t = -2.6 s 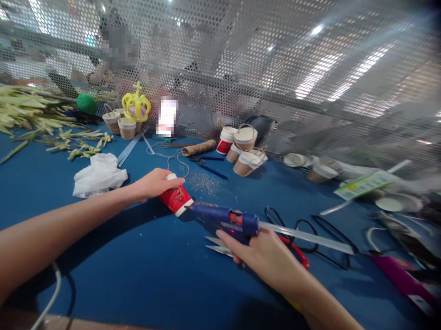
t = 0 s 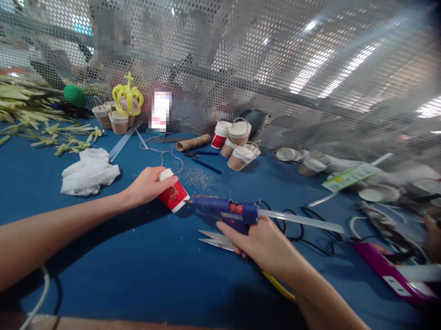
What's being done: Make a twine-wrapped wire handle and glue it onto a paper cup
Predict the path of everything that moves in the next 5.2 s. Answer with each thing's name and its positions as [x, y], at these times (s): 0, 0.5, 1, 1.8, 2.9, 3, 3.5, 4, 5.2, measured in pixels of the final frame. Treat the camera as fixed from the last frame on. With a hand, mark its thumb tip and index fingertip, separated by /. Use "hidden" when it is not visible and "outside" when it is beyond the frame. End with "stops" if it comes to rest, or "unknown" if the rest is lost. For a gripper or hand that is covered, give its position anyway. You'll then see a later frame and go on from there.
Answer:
red and white paper cup: [173, 192] [173, 193] [172, 193] [171, 193] [173, 190] [174, 187] [176, 184] stops
blue hot glue gun: [226, 212] [226, 211] [227, 214] [227, 209] [232, 209] [236, 202] [238, 201] [237, 207] [248, 206]
left hand: [177, 178]/[171, 185] [177, 178]/[171, 185] [177, 178]/[171, 185] [175, 181]/[169, 185] [176, 172]/[170, 180] [176, 168]/[171, 177] [176, 163]/[172, 173] [176, 160]/[173, 170] [178, 163]/[176, 170]
right hand: [220, 220]/[235, 240] [219, 221]/[231, 239] [220, 220]/[228, 236] [218, 219]/[237, 243] [218, 219]/[230, 240] [219, 212]/[230, 235] [220, 211]/[227, 231] [220, 216]/[227, 231] [227, 215]/[230, 228]

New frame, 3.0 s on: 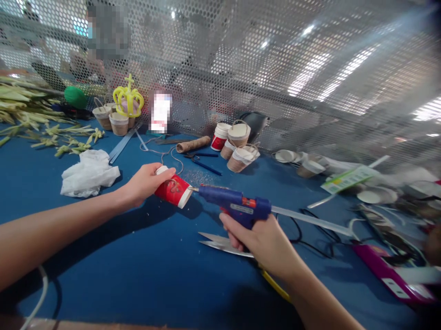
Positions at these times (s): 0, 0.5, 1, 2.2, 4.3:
blue hot glue gun: [236, 204] [238, 203] [237, 209] [248, 208] [255, 205]
left hand: [176, 170]/[171, 178] [176, 165]/[171, 175] [176, 161]/[173, 172] [178, 165]/[176, 172] [180, 163]/[172, 167]
right hand: [219, 214]/[230, 237] [220, 213]/[227, 233] [219, 218]/[227, 233] [227, 217]/[229, 230] [231, 212]/[232, 225]

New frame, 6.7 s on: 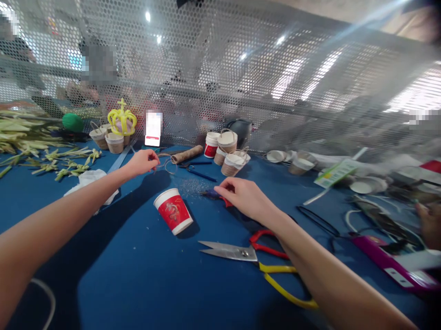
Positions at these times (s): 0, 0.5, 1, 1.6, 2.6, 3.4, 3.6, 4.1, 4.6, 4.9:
strand of jute twine: [165, 164] [182, 171] [183, 212] [189, 201] stops
left hand: [159, 163]/[159, 164] [180, 175]/[180, 175] [176, 213]/[169, 217] [175, 230]/[166, 237] [177, 229]/[166, 237] [176, 229]/[166, 238] [175, 230]/[166, 238] [175, 232]/[166, 240] [176, 230]/[166, 239] [177, 230]/[159, 237]
right hand: [215, 188]/[221, 194] [187, 173]/[175, 154] [197, 204]/[196, 210] [198, 216]/[197, 222] [197, 217]/[197, 223] [195, 219]/[195, 225] stops

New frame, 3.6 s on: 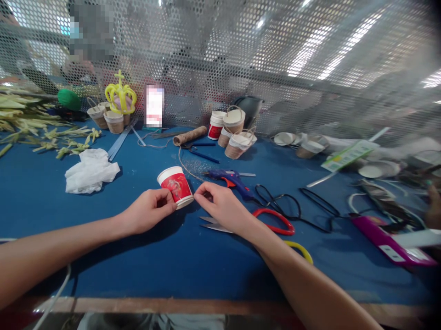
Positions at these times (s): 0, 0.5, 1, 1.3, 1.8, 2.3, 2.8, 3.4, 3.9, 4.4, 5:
red and white paper cup: [176, 187] [176, 187] [176, 187] [176, 187] [176, 188] [176, 190] [178, 182] [177, 184] [176, 187] [177, 189] [183, 180]
strand of jute twine: [191, 174] [191, 174] [191, 174] [191, 174] [191, 174] [188, 171] [182, 161] [182, 162] [182, 164] [182, 163] [181, 157]
left hand: [177, 205]/[168, 212] [177, 206]/[168, 213] [178, 205]/[168, 213] [179, 205]/[162, 211] [175, 208]/[156, 206] [178, 183]/[178, 182] [175, 179]/[176, 176] [173, 182]/[175, 179] [174, 179]/[176, 178] [173, 179]/[178, 178] [191, 189]/[195, 177]
right hand: [197, 195]/[197, 200] [197, 194]/[196, 199] [197, 195]/[194, 199] [197, 194]/[195, 199] [198, 194]/[196, 199] [197, 190]/[194, 189] [204, 190]/[201, 192] [201, 195]/[199, 195] [200, 196]/[199, 197] [200, 195]/[201, 198] [207, 190]/[208, 190]

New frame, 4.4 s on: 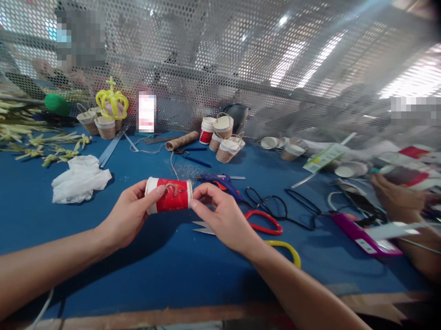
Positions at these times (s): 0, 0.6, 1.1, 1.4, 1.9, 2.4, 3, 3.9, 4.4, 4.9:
red and white paper cup: [170, 195] [174, 186] [173, 190] [172, 188] [174, 192] [174, 193] [175, 196] [177, 200] [177, 201] [175, 198]
strand of jute twine: [174, 170] [174, 164] [173, 166] [173, 164] [175, 167] [173, 168] [177, 170] [178, 174] [180, 177] [177, 172]
left hand: [166, 185]/[170, 184] [183, 195]/[187, 183] [182, 199]/[184, 189] [179, 202]/[181, 195] [180, 210]/[185, 205] [179, 211]/[183, 206] [177, 215]/[185, 210] [177, 220]/[188, 213] [176, 222]/[183, 217] [178, 216]/[185, 209]
right hand: [192, 200]/[193, 203] [199, 196]/[200, 195] [196, 197]/[199, 199] [195, 199]/[199, 201] [199, 198]/[200, 203] [198, 199]/[199, 203] [199, 197]/[201, 202] [200, 196]/[201, 204] [200, 196]/[200, 204] [198, 193]/[199, 202]

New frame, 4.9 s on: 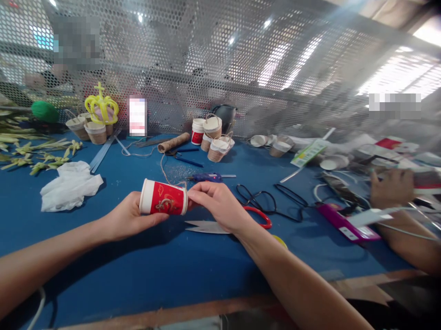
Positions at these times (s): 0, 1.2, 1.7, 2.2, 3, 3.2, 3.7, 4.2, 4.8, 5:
red and white paper cup: [164, 198] [162, 194] [160, 193] [160, 196] [150, 181] [149, 180] [153, 183] [151, 180] stops
blue hot glue gun: [207, 178] [207, 178] [207, 178] [207, 178] [209, 179] [209, 180] [229, 156] [223, 183] [218, 187] [218, 187]
strand of jute twine: [165, 173] [163, 169] [161, 168] [162, 168] [157, 159] stops
left hand: [168, 216]/[175, 209] [168, 210]/[172, 207] [169, 202]/[170, 196] [168, 205]/[173, 193] [156, 182]/[158, 177] [154, 183]/[156, 177] [156, 186]/[158, 184] [154, 182]/[156, 179] stops
right hand: [187, 192]/[188, 201] [187, 186]/[186, 199] [183, 198]/[182, 202] [183, 196]/[184, 200] [218, 186]/[220, 189] [219, 189]/[219, 191] [216, 171]/[219, 175] [205, 196]/[209, 198] [205, 201]/[217, 211] [204, 200]/[218, 211]

